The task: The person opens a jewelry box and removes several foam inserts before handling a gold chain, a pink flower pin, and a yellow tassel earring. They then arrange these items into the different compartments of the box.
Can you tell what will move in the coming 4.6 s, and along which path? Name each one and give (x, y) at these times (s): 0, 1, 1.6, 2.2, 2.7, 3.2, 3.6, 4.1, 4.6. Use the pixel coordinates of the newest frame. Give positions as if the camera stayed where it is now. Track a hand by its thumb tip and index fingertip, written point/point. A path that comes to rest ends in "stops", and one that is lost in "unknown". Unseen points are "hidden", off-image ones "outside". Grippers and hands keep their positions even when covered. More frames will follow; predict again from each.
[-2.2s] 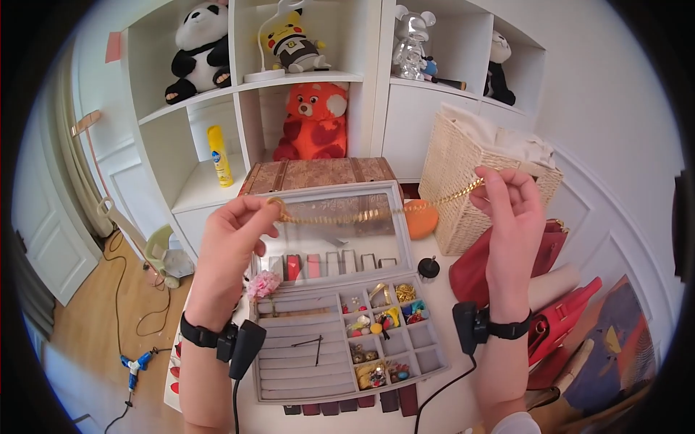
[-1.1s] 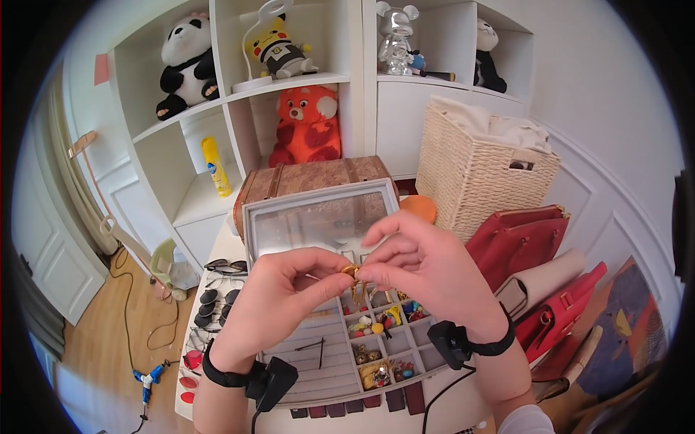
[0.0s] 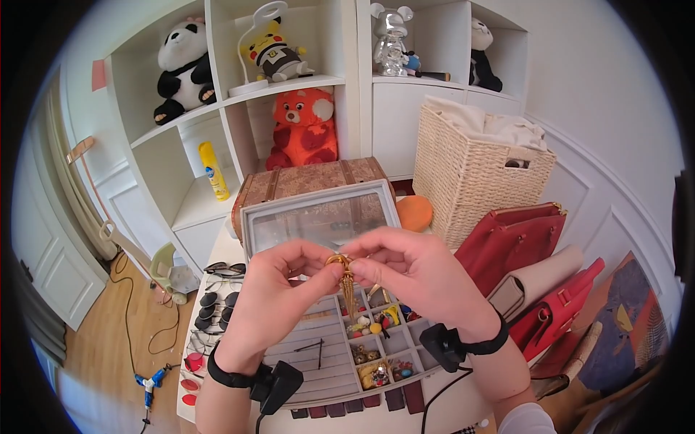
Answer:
gold chain with ring ends: (346, 285) (327, 300) (315, 283) (316, 283) (265, 276) (318, 325) (322, 351) (304, 327) (288, 339)
left hand: (340, 268)/(339, 262) (323, 259)/(323, 254) (301, 237)/(302, 239) (301, 239)/(300, 238) (178, 200)/(198, 189) (257, 283)/(253, 286) (301, 325)/(296, 316) (270, 325)/(263, 321) (247, 318)/(245, 321)
right hand: (356, 262)/(350, 256) (357, 256)/(353, 257) outside (408, 386)/(371, 367) (351, 318)/(352, 312) (384, 301)/(384, 299) (340, 321)/(330, 313) (333, 302)/(330, 298) (324, 302)/(320, 298)

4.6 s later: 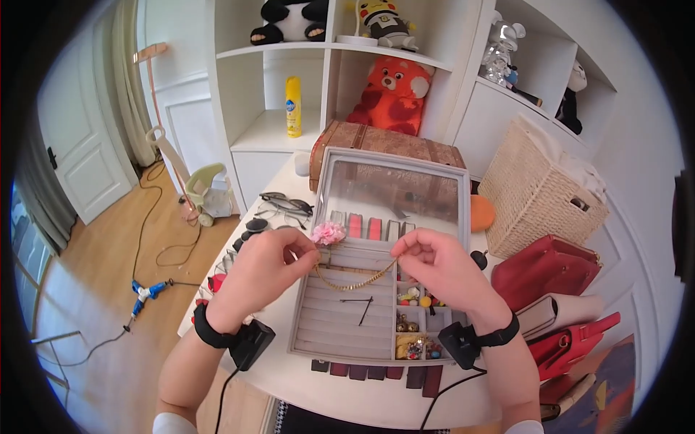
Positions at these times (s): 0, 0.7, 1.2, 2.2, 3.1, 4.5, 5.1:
gold chain with ring ends: (350, 286) (348, 271) (352, 276) (357, 283) (368, 289) (370, 297) (377, 304)
black bobby pins: (362, 306) (362, 306) (362, 306) (362, 306) (362, 306) (379, 283) (453, 254)
left hand: (315, 253)/(307, 255) (305, 286)/(298, 282) (318, 328)/(309, 321) (338, 285)/(328, 279) (341, 288)/(331, 283) (359, 347)/(354, 342) (363, 350)/(361, 343)
right hand: (400, 260)/(395, 255) (403, 294)/(398, 287) (379, 334)/(376, 323) (374, 277)/(375, 275) (391, 280)/(394, 279) (407, 296)/(410, 289) (475, 271)/(486, 265)

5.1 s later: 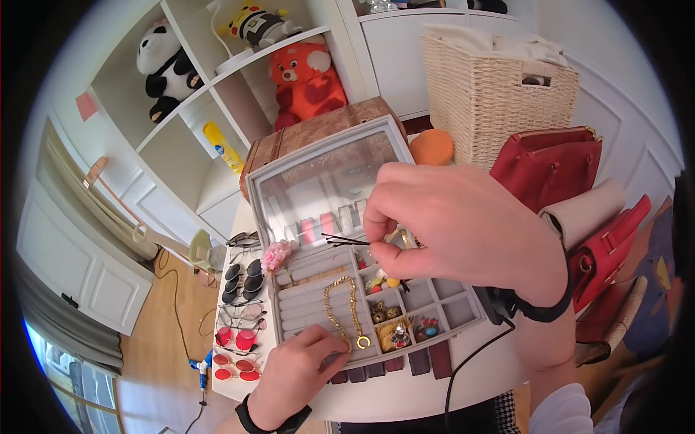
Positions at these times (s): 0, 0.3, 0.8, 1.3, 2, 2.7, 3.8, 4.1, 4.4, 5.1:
black bobby pins: (345, 240) (349, 219) (351, 225) (344, 249) (353, 239) (345, 249) (351, 254) (349, 257) (347, 266) (321, 251)
left hand: (342, 356)/(336, 350) (310, 292)/(301, 290) (331, 290)/(324, 286) (323, 273)/(317, 272) (338, 241)/(343, 245) (349, 264)/(350, 263) (323, 280)/(326, 273) (320, 295)/(319, 286) (346, 285)/(346, 275) (324, 290)/(321, 282)
right hand: (386, 247)/(396, 233) (398, 230)/(402, 215) (399, 233)/(407, 219) (381, 253)/(391, 241) (374, 254)/(377, 242) (351, 235)/(354, 229) (378, 237)/(387, 229) (369, 248)/(378, 236) (357, 261)/(359, 249) (367, 253)/(367, 241)

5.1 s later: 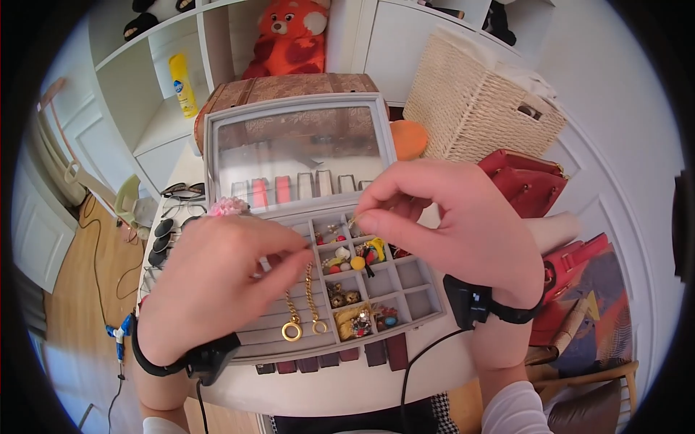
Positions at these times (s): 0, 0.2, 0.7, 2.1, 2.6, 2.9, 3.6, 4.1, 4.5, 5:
black bobby pins: (305, 215) (297, 208) (278, 190) (291, 207) (294, 209) (294, 210) (283, 221) (285, 231) (313, 223) (318, 177)
yellow tassel earring: (354, 323) (354, 323) (354, 323) (354, 323) (354, 323) (354, 323) (351, 322) (385, 253) (416, 203) (377, 235)
left hand: (300, 264)/(295, 254) (301, 265)/(299, 257) (264, 224)/(256, 228) (278, 237)/(266, 240) (280, 238)/(268, 240) (280, 241)/(272, 238) (266, 247)/(256, 249) (264, 249)/(255, 250) (300, 249)/(297, 259) (312, 204)/(323, 216)
right hand: (371, 227)/(370, 213) (360, 254)/(353, 232) (368, 315)/(368, 299) (358, 323)/(363, 310) (354, 318)/(359, 309) (358, 316)/(359, 310) (372, 316)/(365, 303) (425, 244)/(416, 219) (445, 180)/(447, 156) (397, 221)/(393, 199)

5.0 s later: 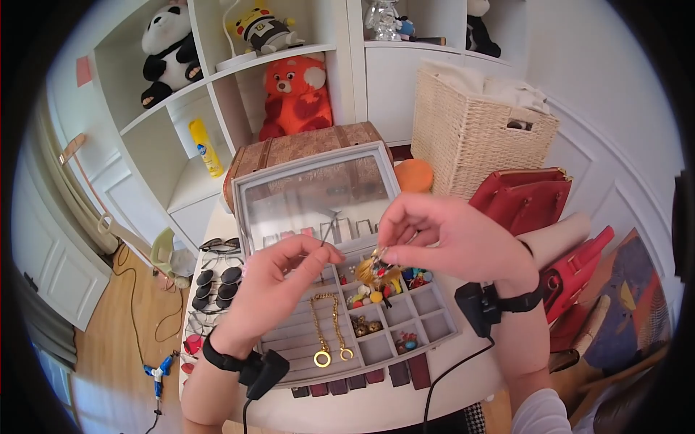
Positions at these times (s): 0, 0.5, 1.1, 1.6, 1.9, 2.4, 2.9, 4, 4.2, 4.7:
black bobby pins: (328, 230) (341, 258) (324, 261) hidden hidden hidden hidden hidden hidden (312, 278)
yellow tassel earring: (376, 271) (356, 287) (350, 274) (333, 256) (311, 251) (323, 247) (313, 250) (310, 248) (323, 254) (342, 272)
left hand: (325, 252)/(336, 260) (358, 281)/(357, 267) (350, 270)/(334, 231) (324, 269)/(325, 249) (319, 284)/(333, 279) (323, 276)/(334, 267) (323, 292)/(338, 275) (321, 291)/(334, 270) (316, 279)/(328, 270) (338, 271)/(326, 257)
right hand: (389, 258)/(386, 242) (361, 263)/(360, 248) (359, 272)/(351, 256) (363, 269)/(346, 241) (363, 280)/(350, 255) (359, 282)/(350, 259) (364, 280)/(358, 255) (360, 284)/(348, 258) (362, 280)/(351, 255) (358, 268)/(358, 243)

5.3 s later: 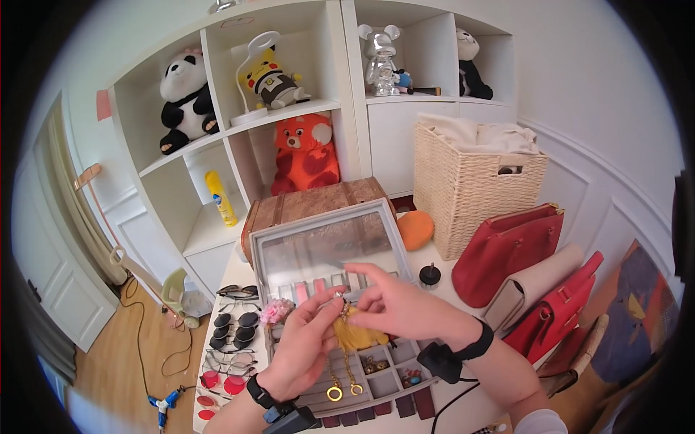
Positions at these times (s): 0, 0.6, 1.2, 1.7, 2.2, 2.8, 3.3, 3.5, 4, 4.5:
yellow tassel earring: (356, 328) (367, 317) (359, 306) (368, 313) (375, 300) (371, 311) (372, 308) (369, 306) (361, 316) (360, 319)
right hand: (354, 316)/(349, 272) (357, 313)/(361, 310) (350, 314)/(352, 268) (351, 316)/(359, 307) (364, 275)/(359, 306) (359, 283)/(359, 311) (363, 281)/(359, 309) (364, 278)/(357, 306) (361, 288)/(352, 318) (359, 297)/(352, 329)

